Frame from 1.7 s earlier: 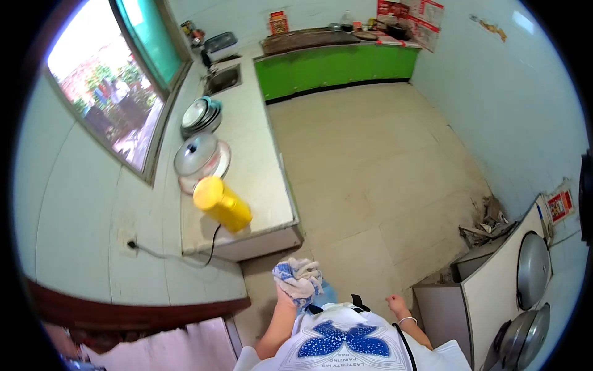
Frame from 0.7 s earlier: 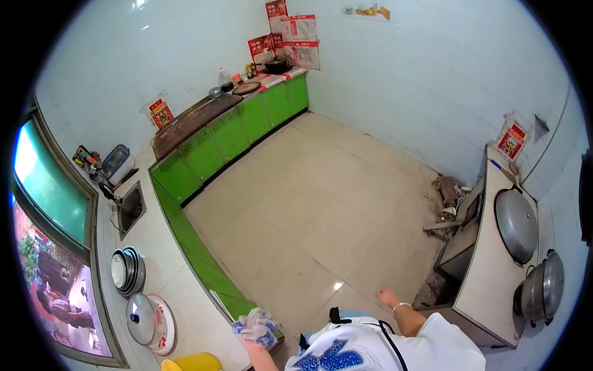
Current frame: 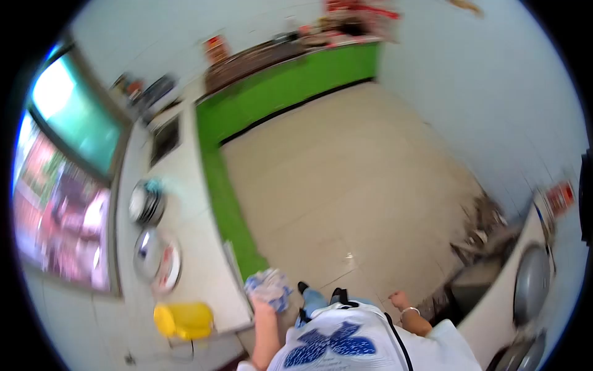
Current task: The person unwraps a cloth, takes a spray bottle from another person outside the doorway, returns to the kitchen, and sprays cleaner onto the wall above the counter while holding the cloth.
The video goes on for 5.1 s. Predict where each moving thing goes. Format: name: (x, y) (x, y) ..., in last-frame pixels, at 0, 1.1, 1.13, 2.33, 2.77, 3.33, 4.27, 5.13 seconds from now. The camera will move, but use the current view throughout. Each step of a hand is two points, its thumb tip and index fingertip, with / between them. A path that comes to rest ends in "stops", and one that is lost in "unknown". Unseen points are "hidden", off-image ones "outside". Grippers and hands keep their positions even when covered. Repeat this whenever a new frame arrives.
blue and white cloth: (269, 288) outside outside outside outside outside outside outside
left hand: (257, 273)/(265, 274) outside outside outside outside outside outside outside
right hand: (388, 294)/(390, 295) outside outside outside unknown

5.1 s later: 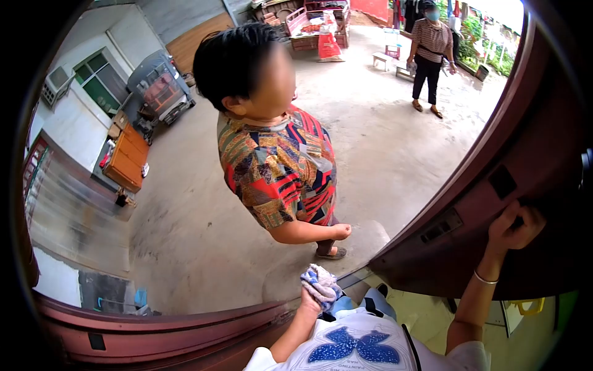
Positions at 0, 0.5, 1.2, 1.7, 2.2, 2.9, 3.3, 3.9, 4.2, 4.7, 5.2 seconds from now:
blue and white cloth: (321, 286) (336, 271) (312, 285) (303, 291) (305, 293) (290, 305) (260, 314) (234, 303) (241, 311) (265, 257) (255, 192)
left hand: (313, 269)/(315, 270) (343, 260)/(338, 260) (306, 267)/(308, 271) (297, 277)/(298, 280) (299, 277)/(301, 282) (285, 288)/(285, 294) (252, 305)/(255, 307) (234, 289)/(233, 291) (245, 297)/(251, 299) (263, 238)/(271, 240) (242, 181)/(254, 179)

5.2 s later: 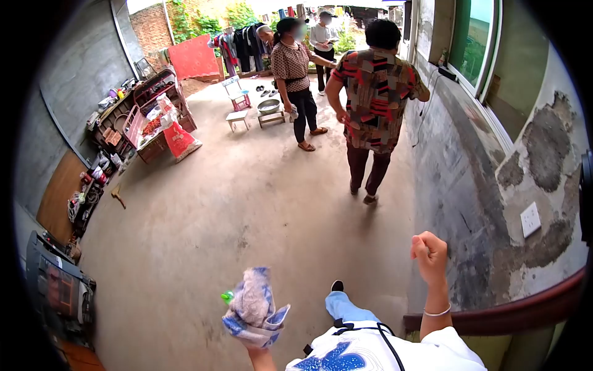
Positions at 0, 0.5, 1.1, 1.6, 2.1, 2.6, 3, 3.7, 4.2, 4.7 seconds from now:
blue and white cloth: (254, 311) (290, 197) (315, 138) (331, 100) (322, 90) (310, 83) (316, 89) (320, 87) (335, 83) (357, 77)
green and white spray bottle: hidden hidden hidden hidden (369, 29) (369, 29) (369, 29) (363, 45) (368, 41) (385, 50)
left hand: (231, 312)/(241, 300) (287, 185)/(295, 185) (323, 133)/(323, 137) (338, 99)/(338, 99) (325, 86)/(327, 89) (311, 80)/(314, 81) (315, 86)/(321, 87) (318, 84)/(323, 86) (334, 80)/(339, 82) (361, 77)/(364, 77)
right hand: (415, 233)/(416, 248) (407, 172)/(407, 182) (390, 126)/(390, 131) (369, 100)/(369, 104) (354, 73)/(354, 76) (345, 60)/(345, 63) (363, 55)/(366, 55) (368, 50)/(376, 52) (377, 52)/(378, 54) (391, 56)/(393, 59)

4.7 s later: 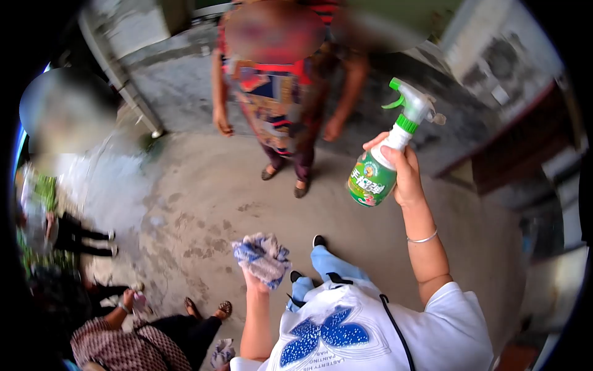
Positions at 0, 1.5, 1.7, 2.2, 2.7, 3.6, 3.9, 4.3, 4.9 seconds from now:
blue and white cloth: (262, 258) (506, 238) (519, 220) (506, 170) (500, 142) (501, 113) (494, 104) (479, 76) (462, 49)
green and white spray bottle: (384, 156) (536, 240) (543, 225) (540, 209) (535, 149) (524, 104) (516, 86) (501, 60) (473, 27)
left hand: (249, 241)/(264, 239) (509, 238)/(508, 244) (523, 219)/(522, 226) (506, 163)/(508, 168) (499, 138)/(500, 141) (497, 108)/(498, 108) (490, 100)/(491, 98) (474, 72)/(476, 71) (458, 46)/(457, 44)
right hand: (385, 147)/(377, 143) (532, 245)/(531, 242) (540, 233)/(539, 232) (542, 213)/(540, 214) (532, 154)/(532, 153) (520, 106)/(518, 104) (508, 87)/(506, 85) (494, 59)/(492, 57) (463, 31)/(461, 29)

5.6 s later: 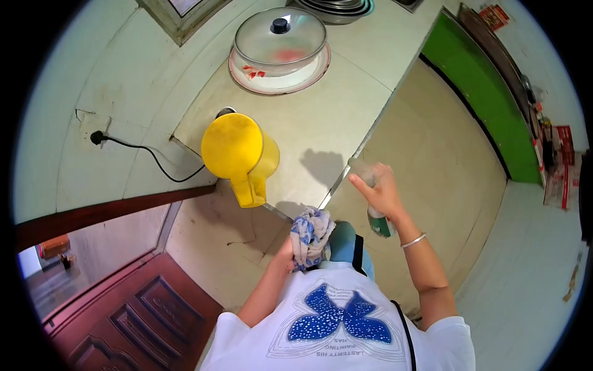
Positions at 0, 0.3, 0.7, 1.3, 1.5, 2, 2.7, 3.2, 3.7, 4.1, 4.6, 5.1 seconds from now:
blue and white cloth: (311, 237) (303, 235) (329, 218) (324, 235) (305, 237) (299, 239) (304, 243) (310, 248) (311, 249) (313, 251) (283, 276) (234, 320)
green and white spray bottle: (372, 202) (387, 159) (415, 126) (342, 112) (274, 106) (227, 96) (198, 72) (218, 42) (231, 70) (203, 86) (177, 84) (146, 199)
left hand: (304, 224)/(320, 224) (293, 224)/(308, 219) (313, 209)/(326, 197) (309, 236)/(315, 224) (291, 238)/(295, 226) (288, 241)/(291, 228) (290, 244)/(294, 231) (298, 249)/(298, 237) (296, 253)/(297, 239) (299, 255)/(299, 241) (267, 282)/(267, 267) (223, 319)/(222, 309)
right hand: (351, 177)/(360, 167) (369, 128)/(370, 125) (395, 88)/(398, 100) (306, 103)/(311, 100) (232, 100)/(250, 98) (187, 106)/(205, 99) (153, 78)/(165, 65) (162, 47)/(175, 33) (184, 90)/(189, 70) (167, 108)/(169, 89) (161, 103)/(164, 82) (108, 166)/(116, 172)

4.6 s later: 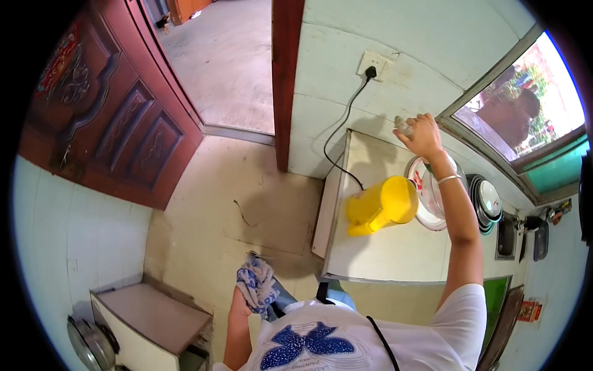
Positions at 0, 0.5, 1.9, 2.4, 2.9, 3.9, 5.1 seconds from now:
blue and white cloth: (257, 283) (186, 247) (195, 141) (196, 142) (200, 144) (206, 136) (204, 141)
green and white spray bottle: (410, 137) (322, 137) (299, 100) (295, 154) (304, 87) (351, 41) (368, 144)
left hand: (244, 270)/(258, 265) (182, 233)/(193, 230) (198, 131)/(206, 136) (195, 132)/(203, 139) (199, 133)/(206, 138) (209, 125)/(219, 129) (208, 127)/(217, 133)
right hand: (394, 128)/(408, 124) (353, 93)/(341, 99) (335, 77)/(323, 90) (316, 127)/(316, 139) (310, 68)/(318, 72) (362, 14)/(374, 20) (400, 110)/(394, 126)

